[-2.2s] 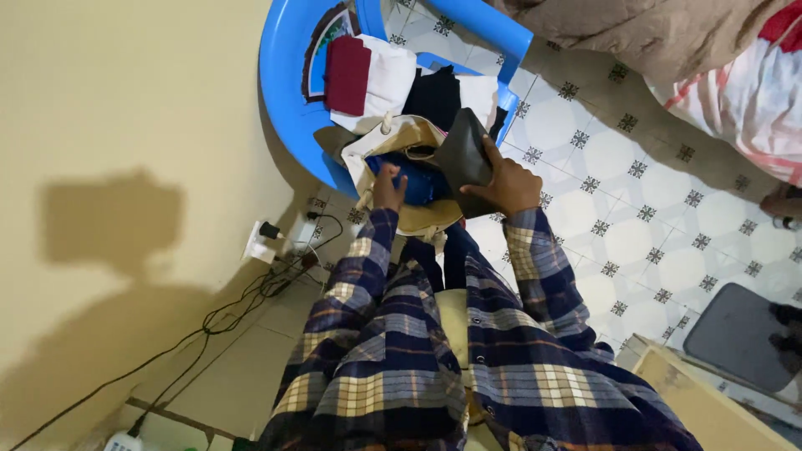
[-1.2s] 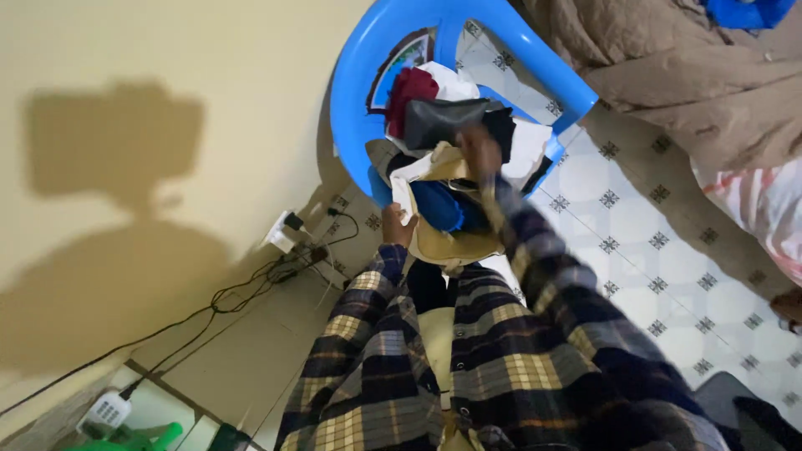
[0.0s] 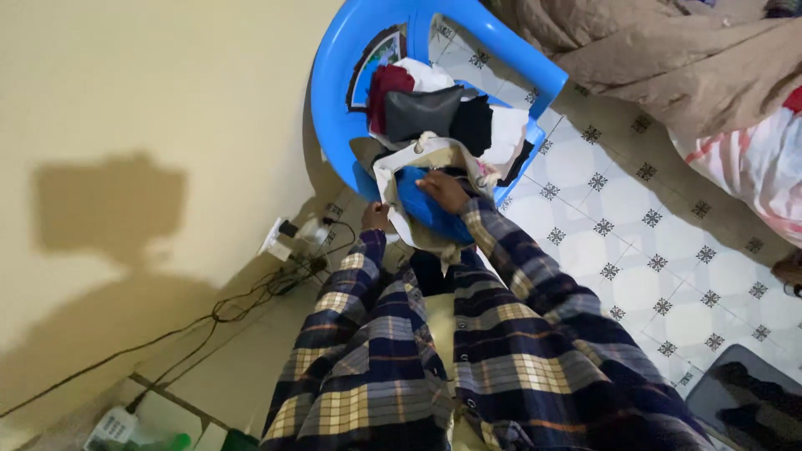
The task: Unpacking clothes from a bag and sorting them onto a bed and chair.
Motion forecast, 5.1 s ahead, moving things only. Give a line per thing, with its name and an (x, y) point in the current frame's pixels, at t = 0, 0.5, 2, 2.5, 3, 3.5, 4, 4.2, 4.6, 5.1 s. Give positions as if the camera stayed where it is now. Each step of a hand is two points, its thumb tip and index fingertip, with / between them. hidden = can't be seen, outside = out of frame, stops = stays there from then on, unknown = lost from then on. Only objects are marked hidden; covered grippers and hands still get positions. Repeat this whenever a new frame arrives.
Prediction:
small blue fabric bag: (426, 200) (469, 141) (712, 227) (723, 168) (683, 142) (669, 137) (680, 117) (680, 116) (680, 116) (660, 124)
cream canvas tote bag: (430, 197) (415, 191) (448, 216) hidden hidden hidden hidden hidden hidden hidden
left hand: (389, 202)/(384, 208) (374, 184)/(361, 184) (627, 218)/(621, 208) (651, 166)/(639, 160) (656, 133)/(650, 130) (640, 135)/(639, 127) (645, 129)/(648, 121) (643, 129)/(647, 120) (653, 125)/(662, 112) (630, 112)/(624, 117)
right hand: (417, 186)/(427, 189) (511, 121)/(493, 133) (719, 198)/(692, 204) (724, 174)/(703, 181) (709, 154)/(693, 158) (657, 146)/(648, 143) (650, 132)/(642, 127) (641, 130)/(633, 136) (632, 132)/(623, 138) (630, 129)/(625, 133)

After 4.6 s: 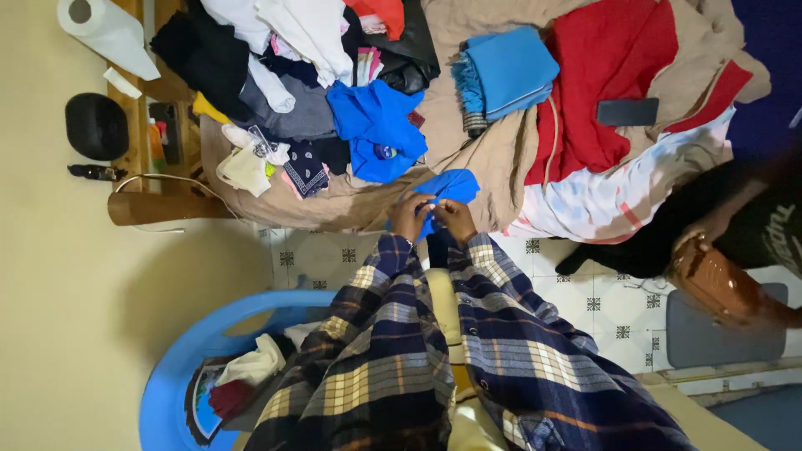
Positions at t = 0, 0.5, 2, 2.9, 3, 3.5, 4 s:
left hand: (433, 205)/(431, 194) (423, 192)/(424, 196) (443, 207)/(444, 198) (436, 207)/(433, 206) (433, 207)/(432, 204) (428, 207)/(427, 203) (425, 204)/(424, 200)
right hand: (434, 206)/(433, 213) (430, 207)/(430, 211) (456, 194)/(451, 204) (441, 205)/(441, 211) (438, 205)/(439, 208) (427, 193)/(431, 199) (426, 194)/(427, 201)

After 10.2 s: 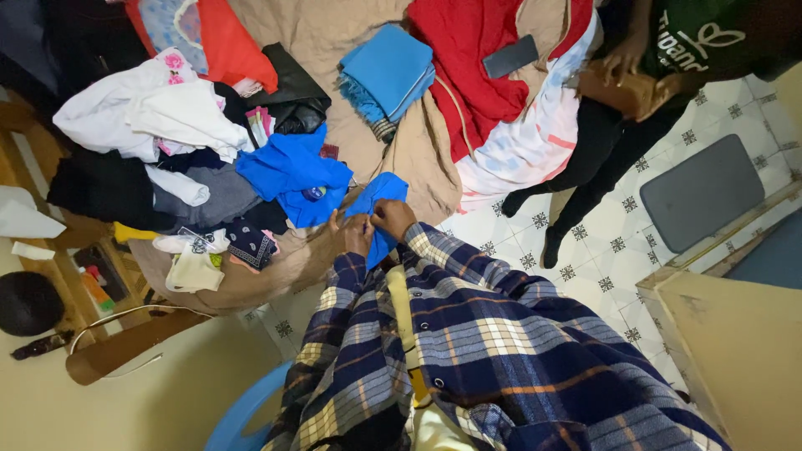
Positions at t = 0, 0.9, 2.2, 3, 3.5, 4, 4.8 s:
small blue fabric bag: (375, 210) (376, 213) (378, 207) (387, 216) (386, 216) (388, 220) (376, 215)
right hand: (371, 217)/(377, 212) (370, 218)/(376, 215) (374, 212)/(371, 204) (388, 216)/(382, 212) (384, 225)/(383, 219) (385, 221)/(383, 222) (364, 227)/(363, 215)

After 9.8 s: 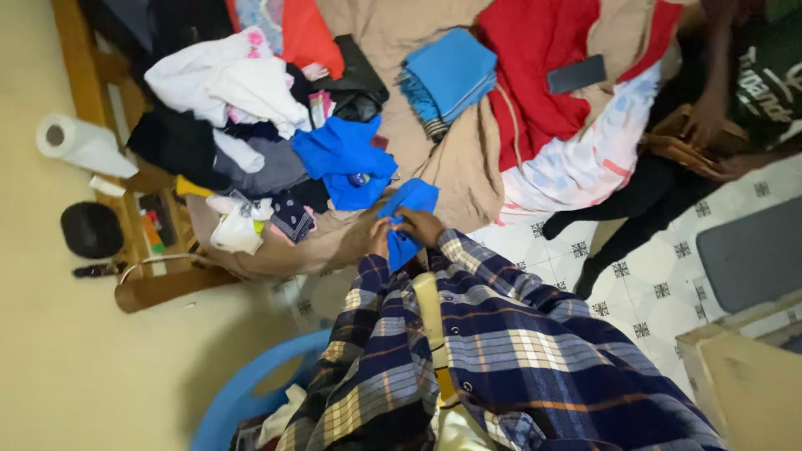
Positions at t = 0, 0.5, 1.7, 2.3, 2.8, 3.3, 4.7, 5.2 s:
small blue fabric bag: (406, 217) (405, 219) (421, 221) (410, 226) (414, 218) (416, 217) (420, 232) (428, 236)
left hand: (390, 218)/(393, 214) (403, 220)/(393, 219) (386, 236)/(374, 227) (363, 241)/(350, 238) (342, 232)/(348, 235) (419, 245)/(388, 199) (408, 259)/(389, 228) (403, 233)/(396, 226)
right hand: (393, 229)/(394, 214) (405, 221)/(410, 217) (473, 185)/(486, 171) (464, 182)/(459, 178) (465, 184)/(458, 183) (449, 216)/(453, 197) (460, 216)/(459, 215) (467, 211)/(461, 215)

